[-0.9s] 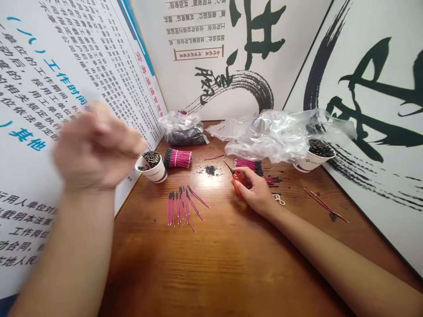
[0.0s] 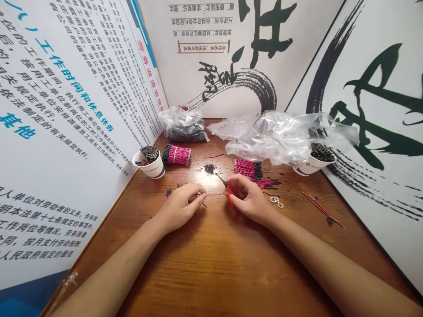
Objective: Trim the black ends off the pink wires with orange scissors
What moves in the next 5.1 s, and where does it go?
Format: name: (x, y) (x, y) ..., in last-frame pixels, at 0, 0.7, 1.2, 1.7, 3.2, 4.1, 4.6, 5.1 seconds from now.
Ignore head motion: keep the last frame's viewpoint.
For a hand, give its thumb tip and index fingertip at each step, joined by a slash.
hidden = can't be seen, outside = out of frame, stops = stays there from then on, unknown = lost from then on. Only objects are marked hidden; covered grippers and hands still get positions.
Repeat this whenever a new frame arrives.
orange-handled scissors: (228, 189) (231, 190) (228, 190) (223, 195) (221, 196) (221, 198) (221, 198) (226, 188)
pink wire with black end: hidden hidden hidden hidden (176, 199) (176, 196) (174, 182) (211, 182)
left hand: (206, 195)/(204, 202) (204, 195)/(203, 202) (206, 196)/(204, 203) (199, 187)/(195, 191) (180, 195)/(174, 199) (177, 194)/(175, 196) (176, 175)/(178, 179) (211, 182)/(215, 190)
right hand: (226, 194)/(226, 188) (224, 193)/(227, 183) (224, 195)/(224, 186) (223, 200)/(220, 192) (222, 202)/(218, 195) (222, 203)/(217, 196) (222, 203)/(217, 197) (225, 194)/(225, 184)

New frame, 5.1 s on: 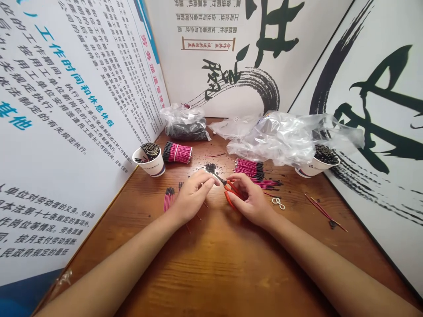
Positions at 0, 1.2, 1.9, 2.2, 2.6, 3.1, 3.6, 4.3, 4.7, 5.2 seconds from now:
orange-handled scissors: (228, 188) (229, 189) (231, 179) (233, 191) (228, 200) (226, 200) (225, 199) (227, 198) (229, 191) (233, 182)
pink wire with black end: (213, 181) (215, 193) (214, 176) (209, 177) (208, 177) (210, 181) (209, 180) (207, 178) (206, 176) (208, 181)
left hand: (213, 182)/(217, 190) (215, 192)/(215, 199) (218, 175)/(217, 181) (212, 176)/(211, 182) (208, 174)/(210, 180) (209, 178)/(212, 182) (208, 178)/(211, 183) (208, 177)/(211, 183) (207, 175)/(207, 178) (205, 173)/(203, 177)
right hand: (227, 194)/(227, 184) (232, 195)/(229, 183) (230, 180)/(233, 174) (233, 193)/(233, 183) (227, 206)/(225, 192) (225, 208)/(223, 193) (226, 206)/(223, 192) (226, 204)/(224, 192) (225, 204)/(234, 189) (241, 193)/(235, 179)

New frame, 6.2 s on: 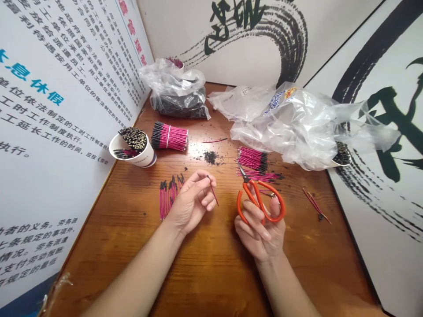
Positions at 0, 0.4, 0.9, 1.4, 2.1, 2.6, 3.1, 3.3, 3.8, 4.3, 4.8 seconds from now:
orange-handled scissors: (254, 192) (251, 203) (245, 210) (244, 211) (243, 210) (231, 199) (227, 205) stops
pink wire with black end: (213, 190) (212, 183) (214, 183) (215, 183) (215, 184) (207, 180) stops
left hand: (212, 179)/(207, 182) (216, 185)/(217, 185) (217, 184)/(219, 186) (217, 185)/(219, 186) (217, 186)/(218, 187) (209, 182)/(212, 183) stops
right hand: (271, 196)/(250, 190) (261, 194)/(247, 205) (251, 200)/(240, 211) (248, 204)/(237, 203) (246, 203)/(235, 199) (229, 211)/(229, 197) (226, 211)/(230, 197) (226, 210)/(229, 197) (228, 209)/(229, 197) (226, 209)/(225, 193) (227, 208)/(225, 192)

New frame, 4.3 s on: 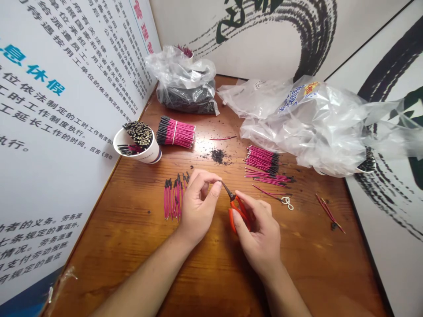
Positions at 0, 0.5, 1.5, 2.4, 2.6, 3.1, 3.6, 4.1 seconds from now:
orange-handled scissors: (235, 206) (236, 206) (236, 205) (238, 203) (244, 201) (262, 199) (248, 193) (244, 191)
pink wire with black end: (217, 181) (218, 180) (218, 180) (221, 181) (222, 184) (226, 193) (227, 192) (231, 194)
left hand: (219, 182)/(222, 184) (219, 182)/(222, 183) (218, 182)/(223, 184) (220, 182)/(226, 185) (223, 185)/(228, 188) (228, 191)/(229, 200) (229, 190)/(230, 200) (237, 197)/(238, 205)
right hand: (233, 213)/(234, 196) (235, 211)/(234, 195) (236, 210)/(234, 195) (236, 210)/(237, 193) (242, 207)/(248, 199) (257, 201)/(265, 193) (250, 202)/(256, 189) (242, 205)/(252, 188)

